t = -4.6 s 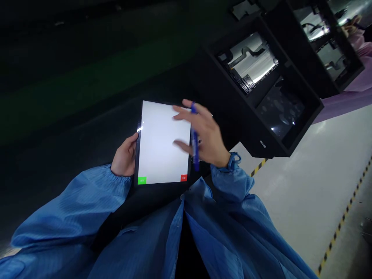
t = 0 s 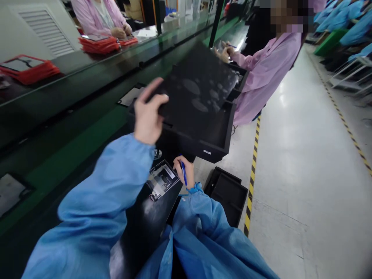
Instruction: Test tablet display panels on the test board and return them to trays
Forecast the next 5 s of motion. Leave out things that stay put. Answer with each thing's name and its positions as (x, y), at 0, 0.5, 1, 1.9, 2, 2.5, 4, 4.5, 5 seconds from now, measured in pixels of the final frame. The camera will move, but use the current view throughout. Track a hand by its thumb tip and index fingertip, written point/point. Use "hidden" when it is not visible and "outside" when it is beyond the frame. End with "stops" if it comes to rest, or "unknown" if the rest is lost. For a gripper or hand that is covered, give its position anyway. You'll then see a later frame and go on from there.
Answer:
tablet display panel: (198, 89) (84, 179) (109, 189) (121, 181) (121, 181) (121, 181) (114, 182) stops
blue pen: (184, 174) (167, 185) (165, 183) (138, 198) (138, 198) (136, 194) (161, 174) (161, 174) (155, 175)
test circuit board: (162, 180) (158, 177) (158, 173) (146, 175) (146, 175) (146, 175) (149, 175) (150, 174) (155, 174)
left hand: (165, 101)/(161, 82) (81, 236)/(76, 198) (129, 207)/(136, 189) (109, 199)/(108, 181) (109, 199)/(107, 182) (109, 199)/(108, 182) (139, 181)/(140, 180) (141, 182)/(141, 182) (141, 182)/(143, 182)
right hand: (175, 160)/(174, 164) (156, 198)/(152, 175) (154, 189)/(153, 171) (112, 199)/(126, 202) (116, 200)/(128, 204) (118, 192)/(130, 197) (150, 167)/(150, 168) (151, 167)/(150, 169) (147, 177)/(145, 172)

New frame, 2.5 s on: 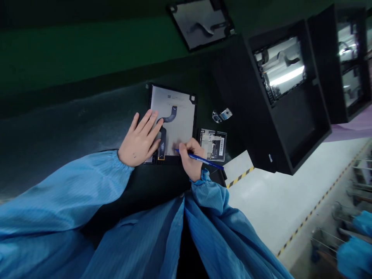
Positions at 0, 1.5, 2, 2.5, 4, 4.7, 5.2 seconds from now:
tablet display panel: (171, 126) (170, 125) (170, 124) (170, 124) (179, 130) (187, 139) (162, 131)
blue pen: (199, 159) (224, 154) (223, 153) (211, 147) (213, 158) (231, 154) (225, 151)
test circuit board: (213, 145) (220, 149) (221, 149) (219, 149) (233, 154) (233, 154) (213, 149)
left hand: (160, 138)/(165, 120) (196, 143)/(195, 142) (196, 144)/(194, 144) (197, 145)/(195, 145) (153, 102)/(172, 115) (150, 113)/(172, 117) (135, 117)/(150, 114)
right hand: (181, 142)/(188, 155) (220, 139)/(216, 139) (220, 140)/(215, 139) (202, 143)/(206, 138) (195, 169)/(207, 128) (222, 139)/(226, 116) (224, 140)/(219, 144)

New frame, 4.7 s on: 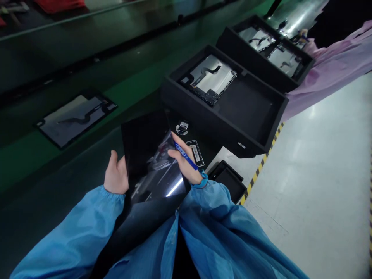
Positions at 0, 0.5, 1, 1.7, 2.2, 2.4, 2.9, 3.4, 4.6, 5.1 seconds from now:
tablet display panel: (152, 159) (140, 160) (141, 160) (143, 158) (146, 159) (149, 159) (152, 160) (151, 159) (151, 170) (153, 167)
blue pen: (186, 157) (195, 154) (195, 154) (167, 164) (175, 158) (182, 136) (179, 154) (189, 157) (172, 126) (165, 128)
test circuit board: (191, 155) (184, 156) (184, 156) (176, 155) stops
clear protective film: hidden hidden hidden hidden hidden (149, 158) (138, 145) (139, 154) (99, 142) (112, 150)
left hand: (117, 151)/(136, 146) (111, 158)/(125, 150) (114, 158)/(128, 150) (119, 155)/(132, 149) (118, 156)/(132, 152) (121, 158)/(136, 154) (124, 157)/(137, 154) (124, 157)/(137, 153) (126, 160)/(145, 158) (126, 159)/(144, 155)
right hand: (170, 148)/(169, 130) (190, 146)/(189, 151) (190, 144)/(188, 148) (157, 162)/(169, 133) (161, 153)/(169, 130) (168, 126)/(169, 122) (162, 150)/(165, 152) (172, 154)/(174, 156) (160, 119)/(154, 109) (154, 125)/(150, 121)

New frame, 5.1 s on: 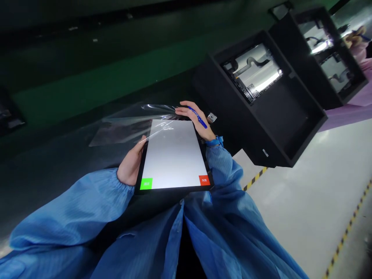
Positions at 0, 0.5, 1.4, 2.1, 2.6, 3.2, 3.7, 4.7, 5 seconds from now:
tablet display panel: (174, 153) (174, 154) (170, 144) (162, 142) (163, 142) (163, 143) (162, 144) (162, 146) (163, 148)
blue pen: (197, 116) (198, 119) (180, 148) (222, 150) (169, 157) (219, 149) (213, 150) (195, 149) (217, 140)
clear protective film: (137, 126) (135, 126) (168, 142) hidden hidden hidden hidden hidden hidden
left hand: (148, 138)/(165, 139) (149, 137)/(166, 140) (144, 134)/(157, 133) (136, 136)/(149, 133) (138, 134)/(153, 134) (136, 136)/(148, 135) (134, 138)/(146, 137) (135, 136)/(145, 132) (137, 136)/(147, 133)
right hand: (189, 109)/(181, 104) (187, 112)/(180, 109) (165, 161)/(162, 131) (213, 137)/(206, 132) (159, 162)/(154, 147) (212, 139)/(208, 137) (209, 141)/(206, 140) (190, 149)/(195, 143) (208, 134)/(208, 129)

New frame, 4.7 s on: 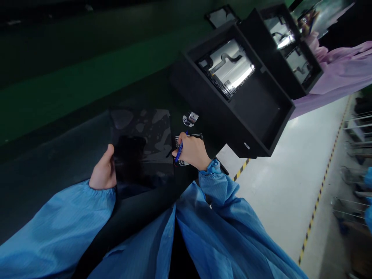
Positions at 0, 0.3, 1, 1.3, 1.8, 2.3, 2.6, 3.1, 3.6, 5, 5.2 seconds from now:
tablet display panel: (142, 152) (144, 154) hidden (27, 51) hidden hidden hidden hidden hidden hidden hidden
tablet display panel: (227, 69) (227, 69) (227, 69) (227, 69) (227, 69) (228, 70) (229, 66) (237, 11) (138, 136) (147, 144) (146, 145)
blue pen: (180, 149) (201, 139) (207, 148) (209, 150) (217, 158) (222, 162) (225, 162) (223, 157) (201, 156) (169, 179) (179, 166)
left hand: (112, 144)/(124, 138) (115, 143)/(126, 139) (19, 58)/(0, 2) (67, 84)/(80, 68) (173, 56)/(176, 43) (215, 77)/(207, 64) (218, 76)/(213, 56) (215, 22)/(223, 6) (122, 157)/(117, 146) (133, 151)/(139, 136) (133, 150)/(139, 137)
right hand: (176, 149)/(180, 144) (191, 133)/(190, 128) (202, 139)/(202, 131) (202, 141)/(203, 133) (208, 141)/(206, 141) (211, 143)/(207, 151) (217, 142)/(212, 153) (214, 141)/(208, 152) (187, 157)/(192, 139) (148, 168)/(158, 176) (154, 152)/(162, 156)

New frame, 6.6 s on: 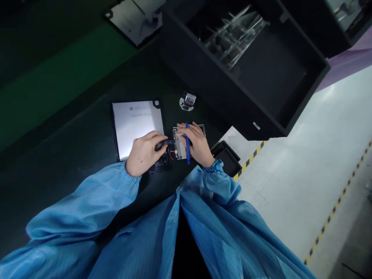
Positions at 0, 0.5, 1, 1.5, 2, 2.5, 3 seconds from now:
tablet display panel: (140, 134) (140, 135) (139, 134) (139, 134) (140, 135) (139, 139) (149, 133)
blue pen: (188, 143) (189, 144) (189, 144) (188, 143) (183, 138) (177, 149) (198, 141)
left hand: (166, 143)/(168, 140) (168, 143)/(169, 142) (167, 144)/(169, 143) (168, 143)/(170, 143) (170, 142)/(171, 142) (106, 163)/(101, 147) (112, 121)/(134, 131)
right hand: (182, 137)/(176, 134) (181, 136)/(176, 134) (181, 136)/(176, 133) (180, 137)/(176, 134) (172, 136)/(175, 127) (169, 170)/(162, 128) (179, 155)/(185, 107)

